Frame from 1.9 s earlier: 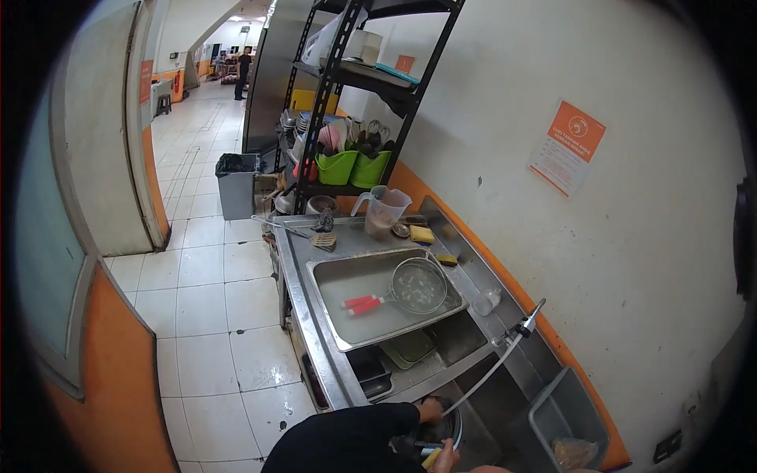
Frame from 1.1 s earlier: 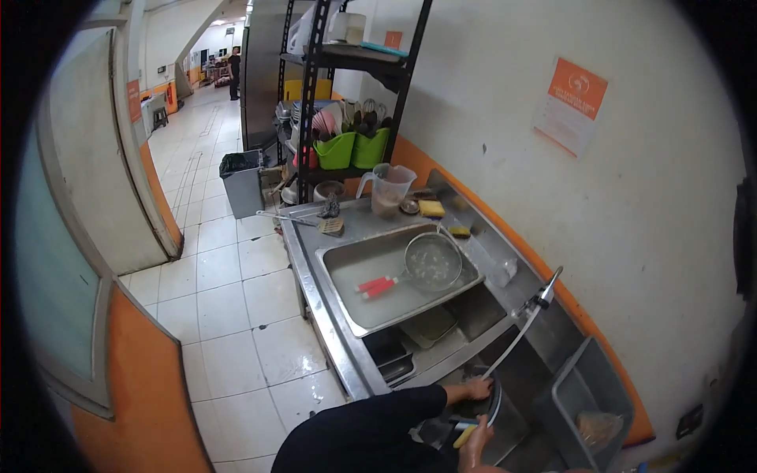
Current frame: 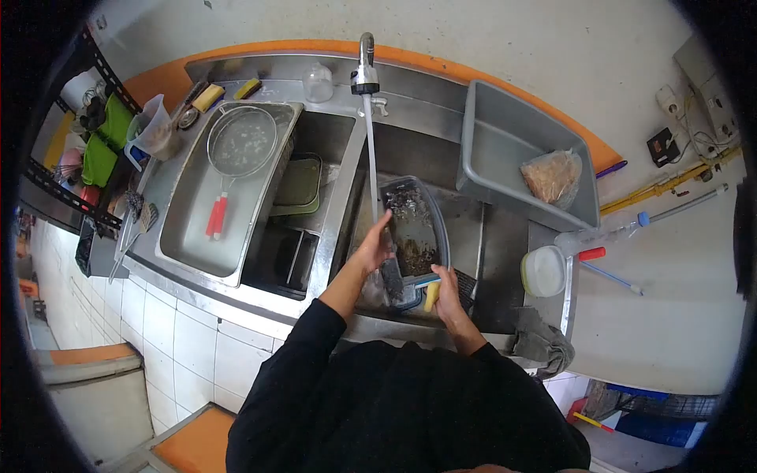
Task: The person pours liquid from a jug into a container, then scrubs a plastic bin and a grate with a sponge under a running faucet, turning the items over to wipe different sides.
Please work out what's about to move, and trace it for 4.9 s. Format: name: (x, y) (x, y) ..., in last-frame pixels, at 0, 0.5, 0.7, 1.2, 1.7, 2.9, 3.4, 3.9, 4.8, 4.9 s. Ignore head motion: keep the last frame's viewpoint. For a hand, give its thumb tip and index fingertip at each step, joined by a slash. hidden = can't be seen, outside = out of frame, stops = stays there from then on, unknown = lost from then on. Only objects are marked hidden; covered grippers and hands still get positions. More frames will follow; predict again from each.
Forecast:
gray plastic bin with blue and white trim: (412, 234) (394, 235) (401, 235) (399, 242) (395, 254) (392, 248) (385, 243) (394, 242) (390, 240) (390, 235)
yellow sponge: (432, 294) (391, 232) (391, 213) hidden hidden hidden (386, 268) (394, 230) (390, 268) (400, 256)
left hand: (390, 211)/(396, 216) (377, 207)/(371, 211) (381, 208)/(373, 213) (379, 216)/(381, 219) (379, 226)/(374, 233) (383, 218)/(372, 231) (364, 217)/(365, 227) (375, 214)/(373, 224) (371, 215)/(364, 225) (377, 212)/(363, 221)
right hand: (437, 262)/(437, 260) (396, 207)/(402, 194) (387, 215)/(392, 198) (382, 228)/(377, 215) (380, 225)/(377, 216) (394, 282)/(392, 281) (382, 261)/(380, 257) (394, 239)/(392, 231) (398, 272)/(395, 269) (407, 264)/(408, 260)

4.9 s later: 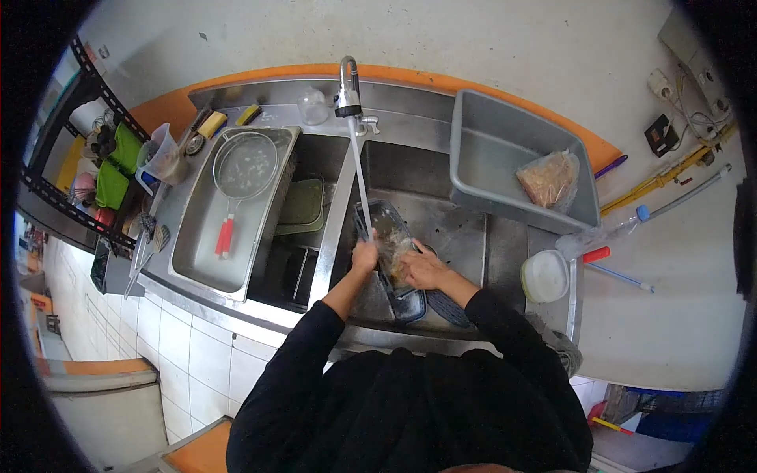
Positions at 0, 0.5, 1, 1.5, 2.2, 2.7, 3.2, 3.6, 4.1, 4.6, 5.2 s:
gray plastic bin with blue and white trim: (389, 248) (386, 251) (384, 248) (397, 259) stops
yellow sponge: (399, 268) (388, 273) (385, 245) (383, 236) (381, 224) (378, 223) (377, 229) (377, 234) (379, 224) (382, 225) hidden
left hand: (374, 227)/(364, 237) (365, 230)/(357, 238) (371, 235)/(359, 235) (384, 254)/(378, 243) (382, 252)/(370, 239) (377, 250)/(369, 239) (372, 252)/(364, 244) (373, 256)/(368, 242) (376, 253)/(371, 241) (375, 257)/(367, 248) (373, 244)/(366, 240)
right hand: (406, 276)/(407, 272) (391, 286)/(384, 280) (386, 260)/(380, 241) (379, 235)/(372, 225) (386, 232)/(381, 223) (381, 239)/(375, 230) (381, 245)/(369, 230) (379, 233)/(371, 217) (378, 241)/(373, 232) (376, 234)/(375, 231) (381, 248)/(376, 244)

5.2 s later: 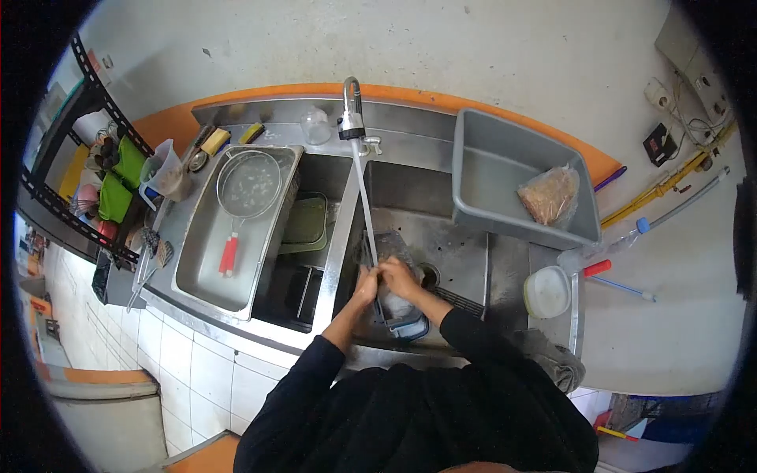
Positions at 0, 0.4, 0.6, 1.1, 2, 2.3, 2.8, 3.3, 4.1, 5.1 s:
gray plastic bin with blue and white trim: (395, 280) (385, 265) (386, 264) (395, 270) (387, 262) (388, 262) (388, 268) (394, 271) stops
yellow sponge: hidden hidden hidden (405, 242) (396, 268) (393, 277) (396, 295) hidden hidden hidden
left hand: (377, 264)/(370, 260) (372, 247)/(358, 250) (373, 247)/(358, 247) (382, 258)/(368, 252) (372, 259)/(359, 253) (373, 256)/(361, 252) (375, 261)/(361, 257) (382, 264)/(368, 255) (379, 258)/(368, 263) (377, 258)/(372, 260)
right hand: (385, 269)/(379, 264) (381, 289)/(381, 286) (384, 299)/(385, 295) (407, 259)/(403, 250) (396, 292)/(395, 287) (394, 279)/(392, 270) (401, 293)/(398, 286) (406, 271)/(406, 264) (395, 306)/(403, 307) (388, 265)/(389, 265)

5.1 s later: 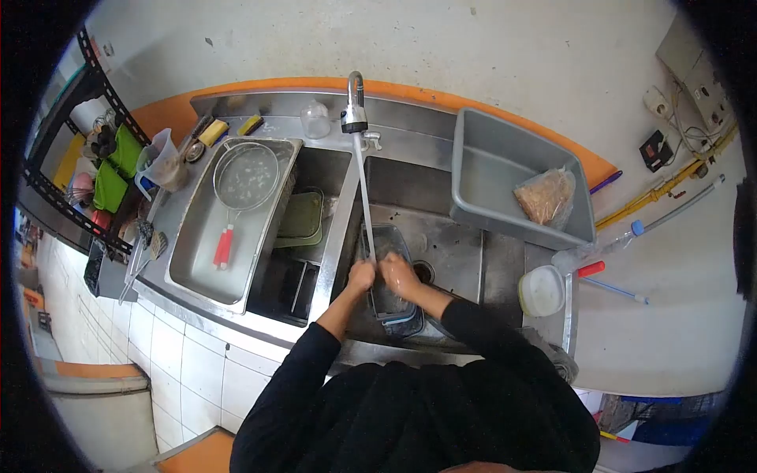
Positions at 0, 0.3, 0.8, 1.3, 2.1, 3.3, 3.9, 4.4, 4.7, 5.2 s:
yellow sponge: hidden hidden hidden hidden (392, 300) hidden hidden hidden (390, 296) (382, 282)
left hand: (373, 253)/(368, 255) (383, 251)/(375, 261) (371, 250)/(364, 256) (370, 249)/(360, 254) (376, 248)/(362, 252) (390, 264)/(377, 261) (374, 256)/(360, 255) (377, 255)/(381, 259) (367, 246)/(368, 251) (366, 243)/(381, 247)
right hand: (384, 261)/(385, 260) (392, 242)/(390, 238) (387, 277)/(386, 277) (386, 276)/(384, 273) (394, 304)/(392, 303) (405, 271)/(406, 268) (385, 305)/(383, 302) (393, 259)/(393, 254) (395, 287)/(388, 288) (382, 281)/(384, 274)

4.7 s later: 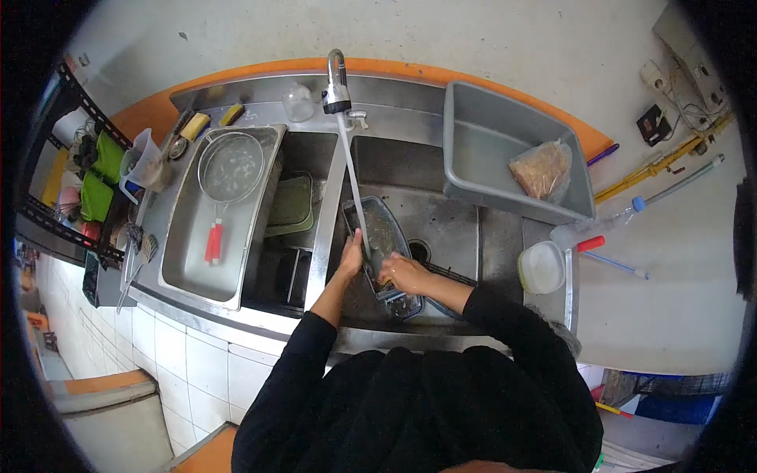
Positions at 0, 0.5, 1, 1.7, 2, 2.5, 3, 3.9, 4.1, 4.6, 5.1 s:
yellow sponge: (386, 279) (376, 266) (376, 241) (374, 269) (375, 274) (383, 277) (390, 279) (407, 233) (405, 224) (423, 235) (443, 247)
left hand: (359, 229)/(361, 233) (358, 226)/(373, 228) (356, 224)/(371, 231) (353, 220)/(366, 226) (359, 215)/(360, 222) (374, 222)/(362, 228) (369, 225)/(354, 234) (372, 219)/(357, 225) (373, 226)/(357, 233) (374, 225)/(359, 234) (371, 235)/(360, 235)
right hand: (390, 270)/(383, 271) (377, 264)/(378, 257) (376, 252)/(374, 247) (374, 269)/(373, 262) (373, 273)/(372, 269) (398, 257)/(399, 253) (394, 281)/(389, 278) (398, 253)/(398, 246) (391, 241)/(391, 234) (396, 278)/(395, 271) (440, 243)/(445, 234)

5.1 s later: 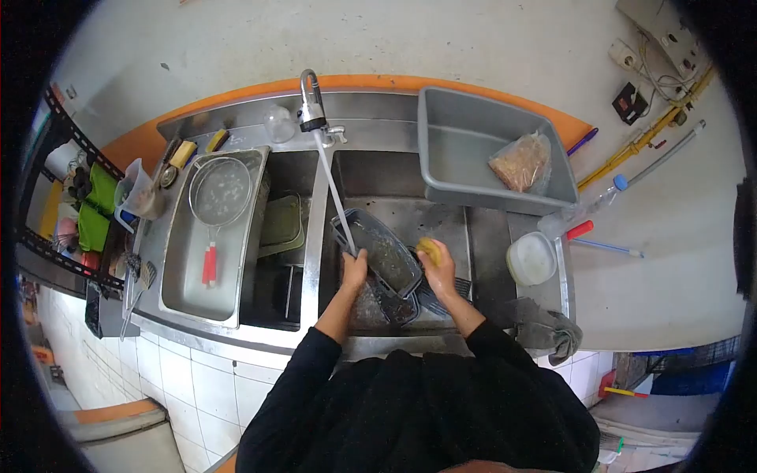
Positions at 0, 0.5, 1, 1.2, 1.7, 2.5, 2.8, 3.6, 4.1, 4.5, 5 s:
gray plastic bin with blue and white trim: (378, 253) (371, 269) (368, 270) (368, 262) (375, 246) (371, 242) (364, 241) (361, 249) (361, 248) (363, 252) (379, 238)
yellow sponge: (429, 250) (384, 242) (374, 245) (368, 244) (345, 241) (342, 243) (363, 221) (374, 220) hidden hidden hidden
left hand: (360, 245)/(350, 246) (370, 268)/(347, 257) (326, 236)/(340, 244) (338, 254)/(334, 239) (341, 259)/(333, 236) (336, 262)/(329, 236) (333, 263)/(324, 237) (334, 267)/(322, 242) (338, 265)/(323, 238) (337, 262)/(327, 240) (350, 231)/(341, 223)
right hand: (426, 245)/(430, 236) (376, 243)/(376, 235) (369, 251)/(370, 232) (366, 249)/(365, 231) (352, 238)/(347, 232) (352, 242)/(346, 233) (365, 227)/(360, 217) (377, 223)/(372, 219) (387, 232)/(388, 229) (391, 253)/(393, 248) (364, 261)/(364, 263)

